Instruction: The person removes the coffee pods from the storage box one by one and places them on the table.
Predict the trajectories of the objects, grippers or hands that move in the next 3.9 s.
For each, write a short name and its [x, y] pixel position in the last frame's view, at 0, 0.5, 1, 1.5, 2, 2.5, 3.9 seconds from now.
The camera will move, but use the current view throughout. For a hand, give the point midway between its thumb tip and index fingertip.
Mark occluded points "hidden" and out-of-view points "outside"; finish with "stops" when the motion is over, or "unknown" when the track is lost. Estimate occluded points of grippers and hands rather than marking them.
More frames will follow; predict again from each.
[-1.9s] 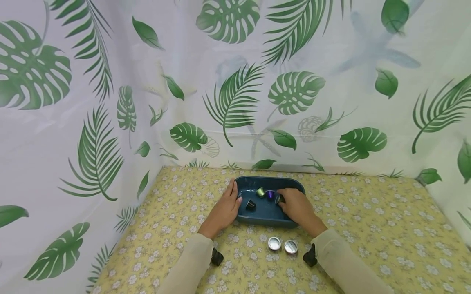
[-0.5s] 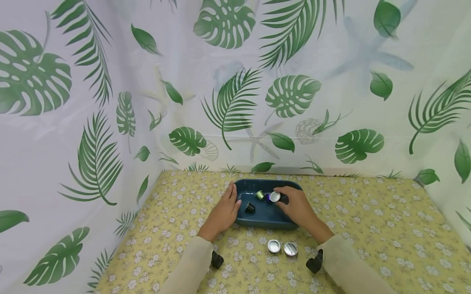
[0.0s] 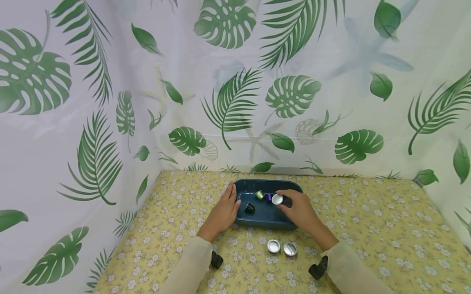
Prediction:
dark coffee pod with silver lid: [278, 199] [282, 204] [288, 210] [288, 218] [292, 224] [297, 227] [307, 241]
right hand: [280, 195] [284, 199] [289, 205] [290, 212] [294, 217] [298, 220] [306, 233]

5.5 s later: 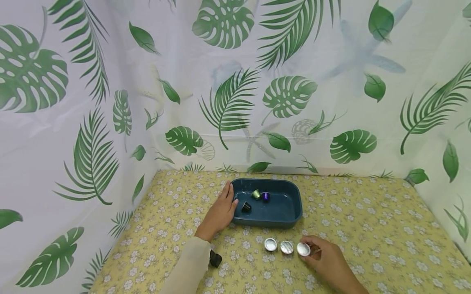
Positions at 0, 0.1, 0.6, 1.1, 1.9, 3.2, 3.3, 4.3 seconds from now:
right hand: [302, 241] [302, 241] [302, 242] [301, 242] [303, 242] [304, 217] [301, 216] [279, 205]

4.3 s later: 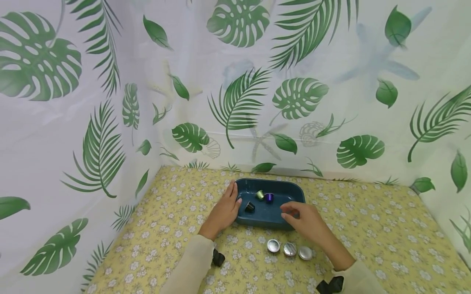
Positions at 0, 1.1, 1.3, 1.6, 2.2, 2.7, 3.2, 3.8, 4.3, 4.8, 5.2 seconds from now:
right hand: [284, 207] [270, 199] [268, 199] [265, 201] [258, 201] [255, 199] [252, 199] [252, 202] [254, 204] stops

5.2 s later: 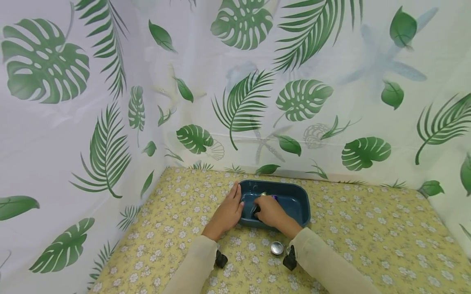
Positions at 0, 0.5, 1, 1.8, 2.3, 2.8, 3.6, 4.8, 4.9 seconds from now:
black coffee pod with silver lid: [256, 211] [257, 210] [260, 209] [263, 207] [264, 211] [266, 217] [270, 229] [276, 250] [276, 252]
right hand: [259, 206] [260, 206] [262, 204] [266, 201] [268, 206] [269, 211] [272, 223] [276, 241] [277, 243]

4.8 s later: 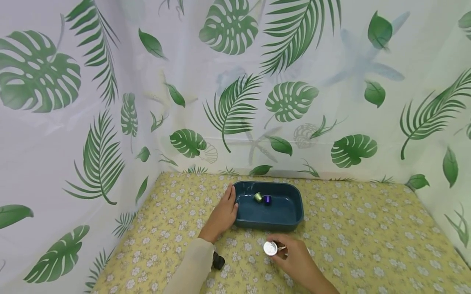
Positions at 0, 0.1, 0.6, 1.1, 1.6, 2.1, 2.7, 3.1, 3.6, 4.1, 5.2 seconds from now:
black coffee pod with silver lid: [271, 248] [271, 250] [271, 261] [272, 263] stops
right hand: [271, 239] [271, 241] [272, 251] [272, 255] [272, 257] [273, 257] [274, 257] [275, 257] [278, 258] [283, 256] [277, 230]

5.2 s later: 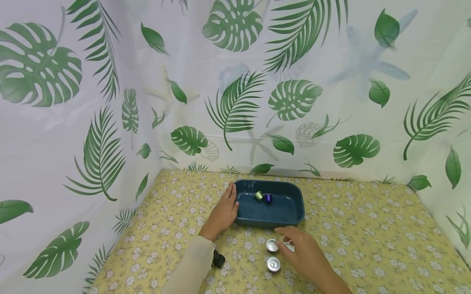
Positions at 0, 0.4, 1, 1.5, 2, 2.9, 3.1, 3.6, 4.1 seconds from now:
right hand: [278, 229] [277, 219] [275, 207] [274, 202] [274, 197] [276, 189] [275, 189] [273, 190] [273, 195]

